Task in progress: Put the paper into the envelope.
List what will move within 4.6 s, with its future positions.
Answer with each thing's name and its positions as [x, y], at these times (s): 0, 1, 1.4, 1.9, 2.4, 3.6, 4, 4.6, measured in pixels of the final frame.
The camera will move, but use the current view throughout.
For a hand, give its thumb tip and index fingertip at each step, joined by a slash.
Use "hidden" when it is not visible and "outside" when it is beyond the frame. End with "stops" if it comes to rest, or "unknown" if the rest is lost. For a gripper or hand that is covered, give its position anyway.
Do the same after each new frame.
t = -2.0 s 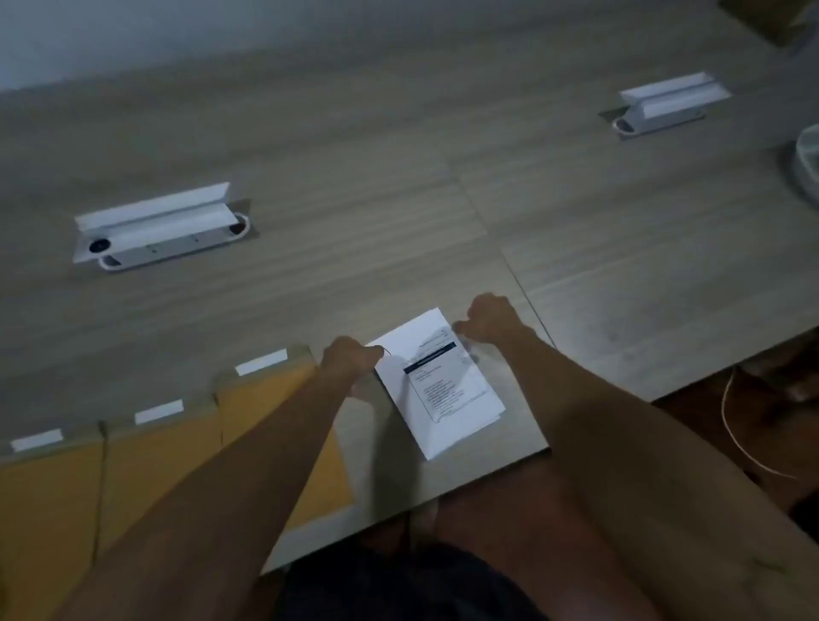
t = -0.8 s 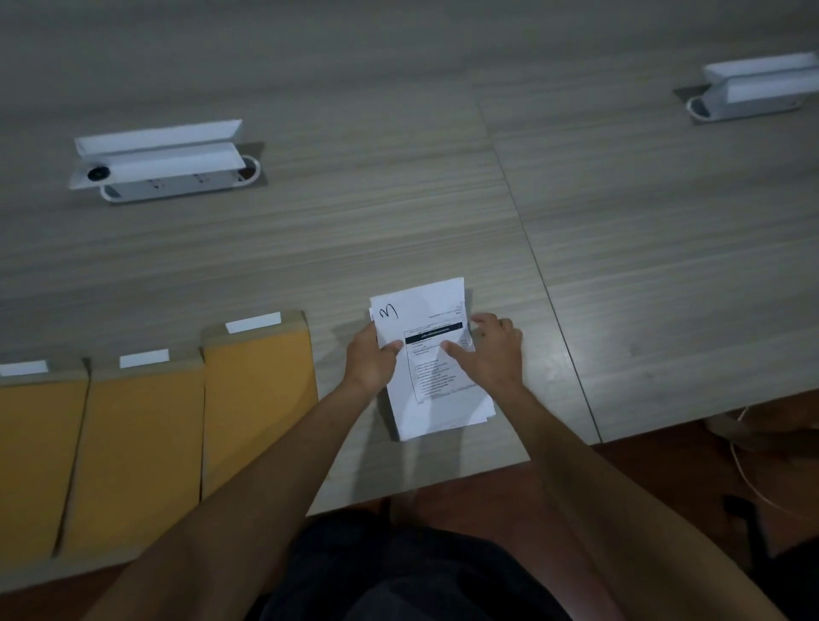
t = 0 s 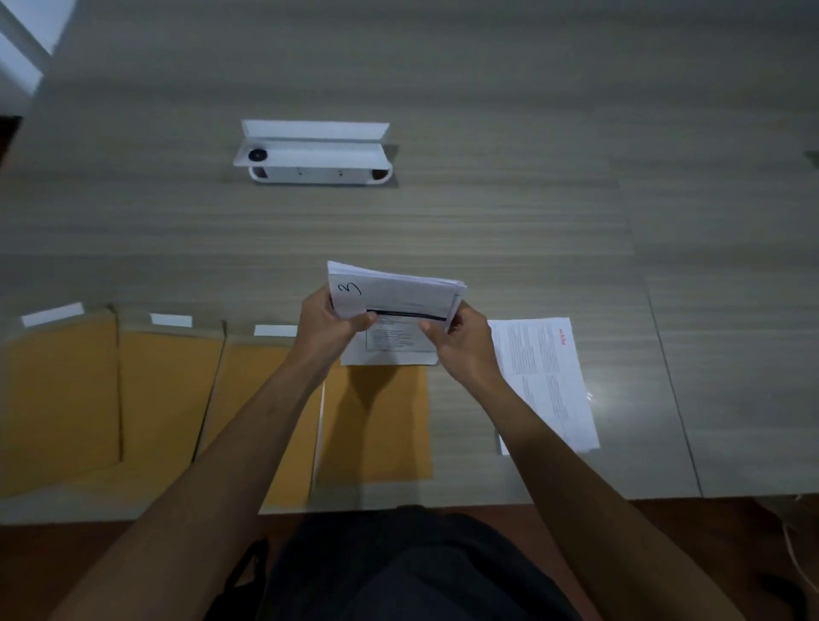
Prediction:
paper bundle marked 3: [395, 316] [456, 308] [517, 282] [515, 319] [495, 328] [508, 330] [512, 336] [502, 344]
yellow manila envelope: [377, 410] [373, 418] [399, 411] [405, 409] [402, 409] [404, 411] [405, 414] [389, 402]
left hand: [375, 317]/[364, 292] [374, 331]/[352, 342] [403, 402]/[402, 328] [392, 406]/[423, 342] [392, 407]/[423, 342] [411, 402]/[436, 343] [411, 402]/[441, 338] [459, 435]/[428, 330]
right hand: [421, 322]/[428, 303] [460, 316]/[467, 303] [534, 309]/[530, 285] [542, 319]/[546, 308] [520, 326]/[512, 314] [524, 324]/[515, 313] [520, 325]/[516, 319] [520, 334]/[512, 324]

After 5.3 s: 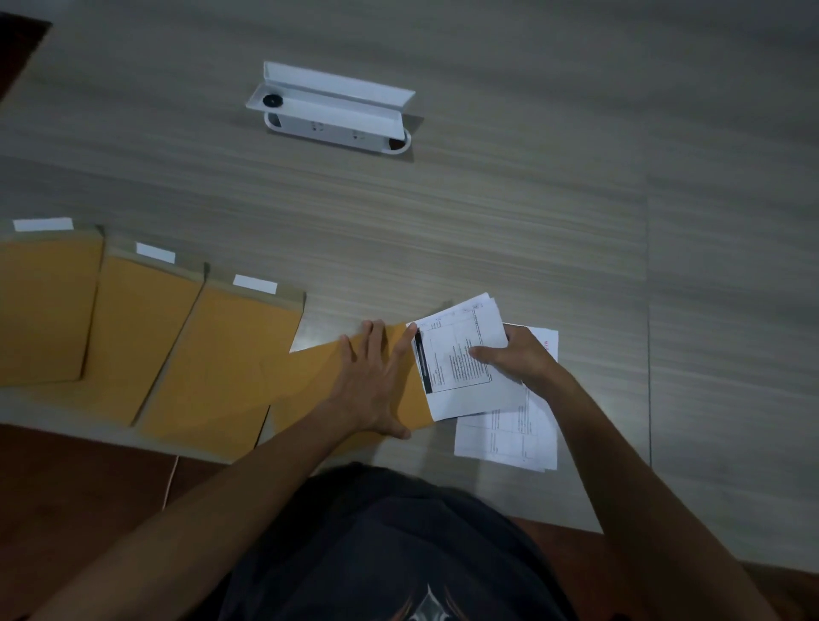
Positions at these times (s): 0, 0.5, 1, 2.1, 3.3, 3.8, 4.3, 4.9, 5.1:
paper bundle marked 3: [453, 359] [442, 364] [438, 363] [427, 365] [425, 357] hidden hidden hidden hidden
paper bundle with red logo: [505, 419] [505, 419] [505, 419] [505, 419] [505, 419] [505, 419] [505, 419] [521, 399] [529, 403]
yellow manila envelope: [352, 384] [354, 379] [350, 377] [344, 371] [348, 355] [347, 354] [361, 370] stops
left hand: [416, 431]/[407, 322] [416, 433]/[411, 323] [404, 434]/[408, 319] [402, 432]/[411, 315] [397, 424]/[414, 307] [399, 418]/[410, 300] [421, 349]/[368, 280] [489, 397]/[475, 366] [488, 383]/[473, 357]
right hand: [473, 350]/[471, 341] [465, 346]/[466, 338] [467, 348]/[467, 342] [437, 350]/[443, 339] [431, 344]/[432, 338] [417, 343]/[407, 339] [464, 323]/[463, 311] [517, 392]/[563, 389] [515, 391]/[562, 389]

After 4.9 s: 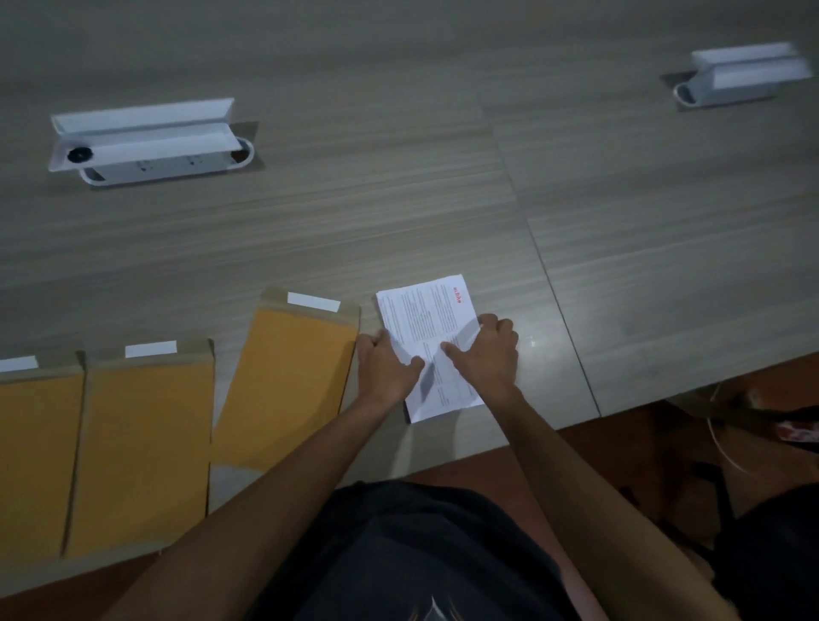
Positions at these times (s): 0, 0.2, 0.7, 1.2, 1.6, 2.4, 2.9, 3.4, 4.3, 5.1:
paper bundle with red logo: [434, 346] [447, 347] [464, 349] [456, 348] [450, 345] [456, 344] [273, 305] outside outside outside
left hand: [420, 357]/[399, 336] [414, 346]/[393, 329] [418, 345]/[400, 324] [405, 338]/[401, 338] [407, 338]/[398, 324] [407, 318]/[382, 262] [279, 303]/[264, 277] [140, 351]/[137, 341] [136, 366]/[126, 348] [159, 421]/[130, 361]
right hand: [444, 342]/[481, 322] [442, 342]/[482, 323] [443, 342]/[483, 323] [449, 343]/[483, 322] [451, 342]/[483, 322] [446, 337]/[483, 313] [368, 307]/[378, 292] [244, 322]/[259, 297] [194, 342]/[211, 327] [194, 288]/[211, 277]

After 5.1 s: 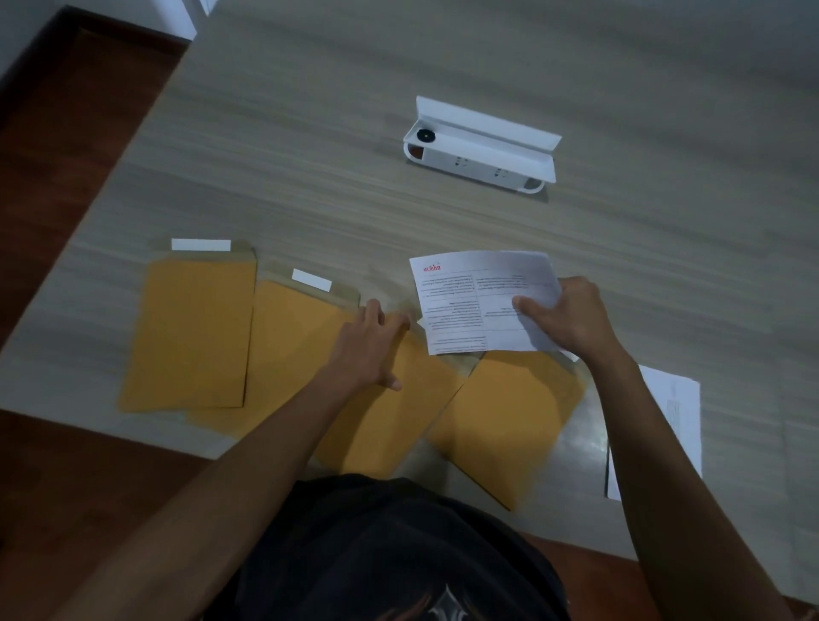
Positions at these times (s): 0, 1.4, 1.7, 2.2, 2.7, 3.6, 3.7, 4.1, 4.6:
paper bundle with red logo: [489, 302] [492, 312] [474, 316] [478, 333] [467, 351] [478, 352] [479, 352] [481, 363] [487, 359]
yellow manila envelope: [390, 401] [401, 397] [391, 392] [390, 395] [395, 393] [406, 391] [407, 391] [405, 397] [416, 393]
left hand: [402, 385]/[400, 322] [415, 382]/[415, 321] [448, 382]/[418, 294] [468, 408]/[426, 310] [472, 422]/[439, 320] [472, 427]/[452, 318] [473, 425]/[452, 316] [466, 439]/[447, 325] [479, 433]/[461, 322]
right hand: [522, 300]/[529, 295] [506, 308]/[505, 297] [481, 318]/[479, 308] [503, 304]/[500, 304] [485, 320]/[484, 319] [498, 333]/[490, 331] [498, 333]/[496, 326] [500, 353]/[492, 341] [489, 352]/[486, 351]

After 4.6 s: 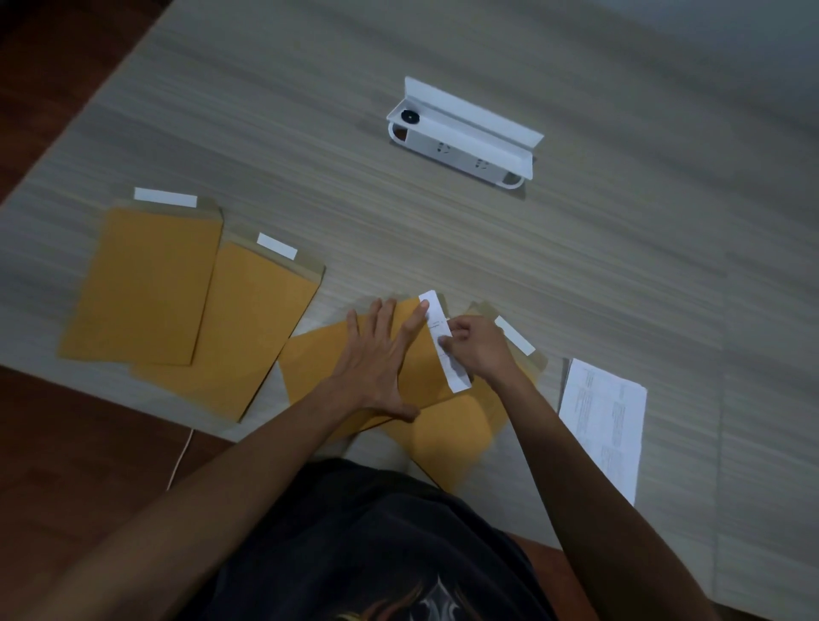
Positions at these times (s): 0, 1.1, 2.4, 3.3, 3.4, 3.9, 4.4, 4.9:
paper bundle with printed tables: [601, 428] [601, 428] [628, 444] [627, 446] [626, 445] [624, 444] [628, 443] [644, 445]
yellow manila envelope: [365, 366] [351, 346] stops
left hand: [425, 414]/[420, 302] [435, 354]/[394, 269] [587, 417]/[577, 388] [574, 405]/[581, 371] [570, 403]/[577, 364] [564, 407]/[575, 371] [584, 384]/[578, 372] [591, 387]/[582, 392]
right hand: [445, 336]/[443, 335] [492, 331]/[484, 317] [608, 432]/[648, 437] [610, 434]/[649, 435] [609, 433]/[649, 435] [610, 433]/[649, 435] [612, 434]/[649, 435] [639, 428]/[667, 432]

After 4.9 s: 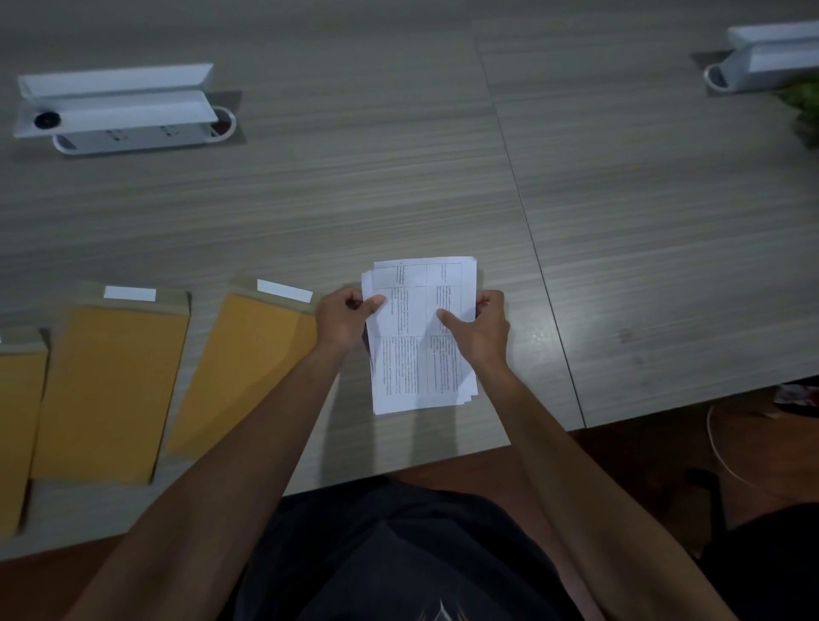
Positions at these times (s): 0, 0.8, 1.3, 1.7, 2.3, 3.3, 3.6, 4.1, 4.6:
paper bundle with printed tables: [422, 333] [431, 324] [427, 332] [429, 335] [418, 317] outside outside outside outside
left hand: [381, 299]/[369, 309] [374, 288]/[369, 302] [377, 294]/[373, 299] [377, 302]/[373, 300] [378, 265]/[390, 277] [22, 323]/[22, 305] outside outside outside
right hand: [441, 312]/[471, 301] [457, 302]/[470, 286] [459, 301]/[468, 290] [463, 306]/[470, 295] [446, 296]/[465, 273] [90, 321]/[116, 292] [11, 333]/[40, 303] [36, 370]/[65, 341] [38, 348]/[60, 330]

